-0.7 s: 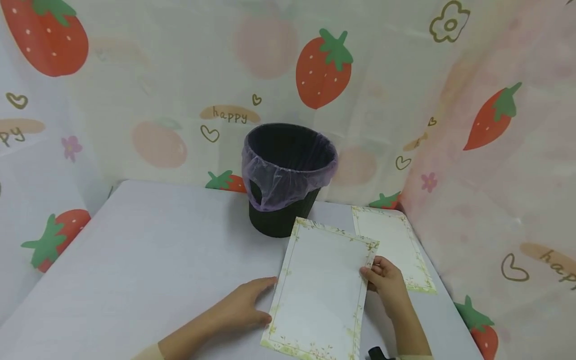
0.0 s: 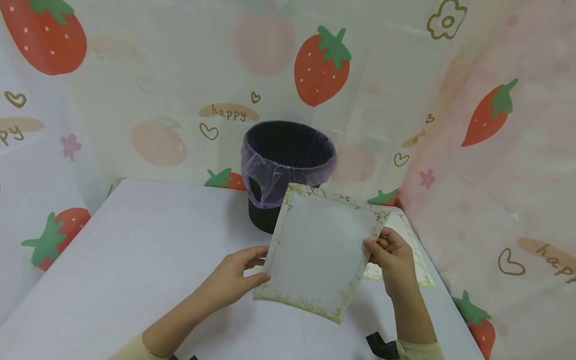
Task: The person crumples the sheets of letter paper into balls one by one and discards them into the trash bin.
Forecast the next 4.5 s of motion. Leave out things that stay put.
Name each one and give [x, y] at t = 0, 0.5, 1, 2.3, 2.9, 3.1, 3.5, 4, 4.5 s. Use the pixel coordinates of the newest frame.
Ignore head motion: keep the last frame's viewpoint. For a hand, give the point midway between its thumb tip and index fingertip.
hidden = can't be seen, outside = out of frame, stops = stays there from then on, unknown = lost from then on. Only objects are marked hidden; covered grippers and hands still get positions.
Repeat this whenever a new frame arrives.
white letter paper with floral border: [320, 252] [301, 238] [294, 242] [278, 233] [266, 270] [261, 272] [265, 275] [280, 259] [264, 266]
left hand: [270, 257] [257, 243] [262, 236] [259, 230] [251, 237] [247, 233] [261, 241] [276, 253] [263, 249]
right hand: [356, 232] [335, 217] [307, 220] [276, 251] [273, 255] [278, 260] [262, 255] [273, 247] [266, 255]

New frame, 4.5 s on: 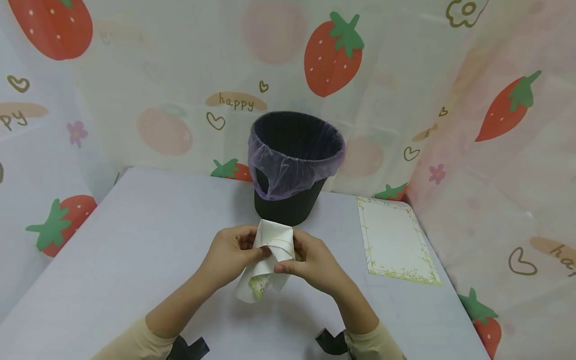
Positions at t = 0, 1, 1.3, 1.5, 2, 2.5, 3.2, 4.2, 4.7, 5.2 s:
white letter paper with floral border: [270, 258] [284, 264] [278, 275] [266, 279] [262, 284] [261, 277] [264, 263] [276, 251] [280, 243] [275, 246]
left hand: [269, 241] [273, 231] [274, 244] [276, 247] [273, 255] [272, 250] [269, 241] [272, 239] [271, 231] [267, 238]
right hand: [272, 248] [287, 237] [275, 243] [271, 251] [273, 251] [271, 251] [273, 243] [274, 254] [278, 251] [273, 255]

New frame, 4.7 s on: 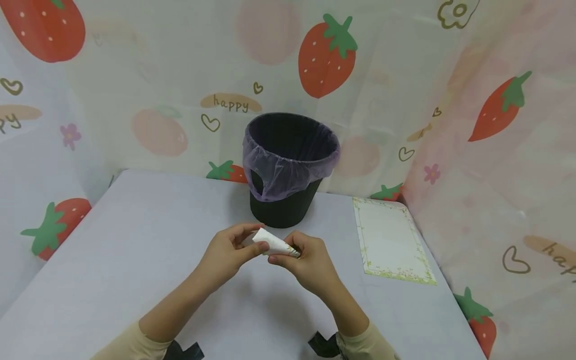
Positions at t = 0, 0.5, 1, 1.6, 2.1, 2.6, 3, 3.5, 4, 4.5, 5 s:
white letter paper with floral border: [275, 244] [269, 247] [266, 248] [268, 255] [277, 241] [274, 252] [266, 251] [269, 254] [270, 248] [267, 250] [268, 253]
left hand: [265, 232] [262, 239] [258, 236] [262, 242] [276, 242] [273, 243] [269, 235] [269, 233] [274, 240] stops
right hand: [273, 252] [267, 257] [271, 252] [260, 256] [273, 241] [270, 250] [265, 243] [268, 255] [263, 246] [263, 245] [268, 245]

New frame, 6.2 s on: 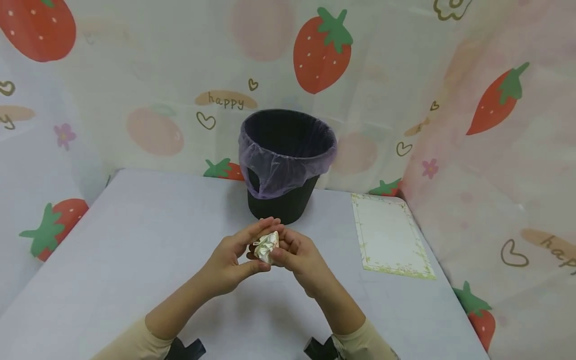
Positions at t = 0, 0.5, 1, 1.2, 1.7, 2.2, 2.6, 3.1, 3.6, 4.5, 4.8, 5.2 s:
white letter paper with floral border: [266, 247] [268, 246] [278, 234] [284, 230] [285, 228] [287, 226] [288, 226] [290, 228] [305, 206] [315, 127] [317, 110] [312, 100]
left hand: [271, 239] [273, 240] [267, 231] [258, 213] [242, 158] [247, 134] [254, 129] [254, 133] stops
right hand: [266, 239] [266, 243] [275, 230] [279, 226] [281, 226] [283, 221] [284, 222] [286, 222] [300, 203] [312, 128] [313, 113] [309, 102]

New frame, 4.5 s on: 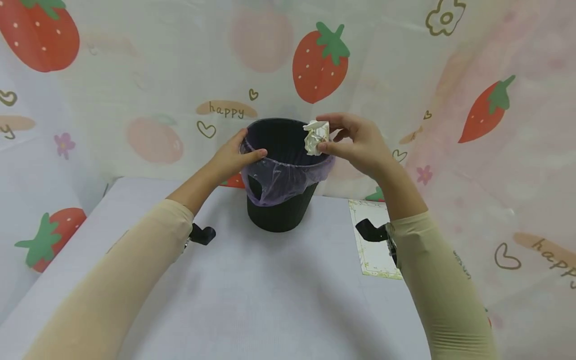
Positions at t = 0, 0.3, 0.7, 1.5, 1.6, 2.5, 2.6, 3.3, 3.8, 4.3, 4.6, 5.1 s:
white letter paper with floral border: [316, 137] [317, 120] [311, 110] [298, 109] [296, 110] hidden hidden hidden hidden hidden hidden hidden
right hand: [312, 138] [313, 123] [309, 112] [297, 110] [296, 109] [313, 128] [317, 133] [334, 158] [349, 180] [364, 201] [372, 213] [381, 229]

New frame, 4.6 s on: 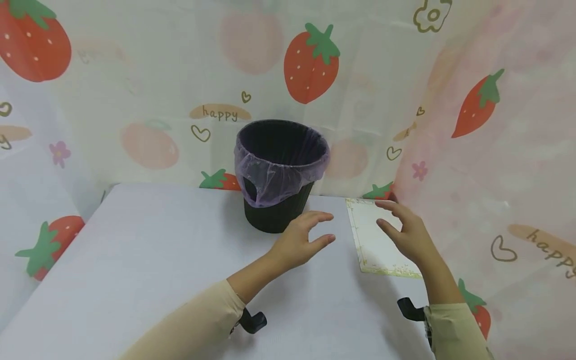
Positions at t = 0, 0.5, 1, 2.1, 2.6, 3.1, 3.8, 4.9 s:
white letter paper with floral border: [381, 239] [381, 239] [380, 236] [366, 243] [349, 248] [336, 256] [326, 281] [328, 280]
left hand: [327, 224] [337, 241] [335, 247] [326, 255] [324, 259] [313, 269] [301, 291] unknown
right hand: [368, 210] [379, 226] [377, 245] [356, 262] [343, 269] [331, 279] [358, 238] [353, 239]

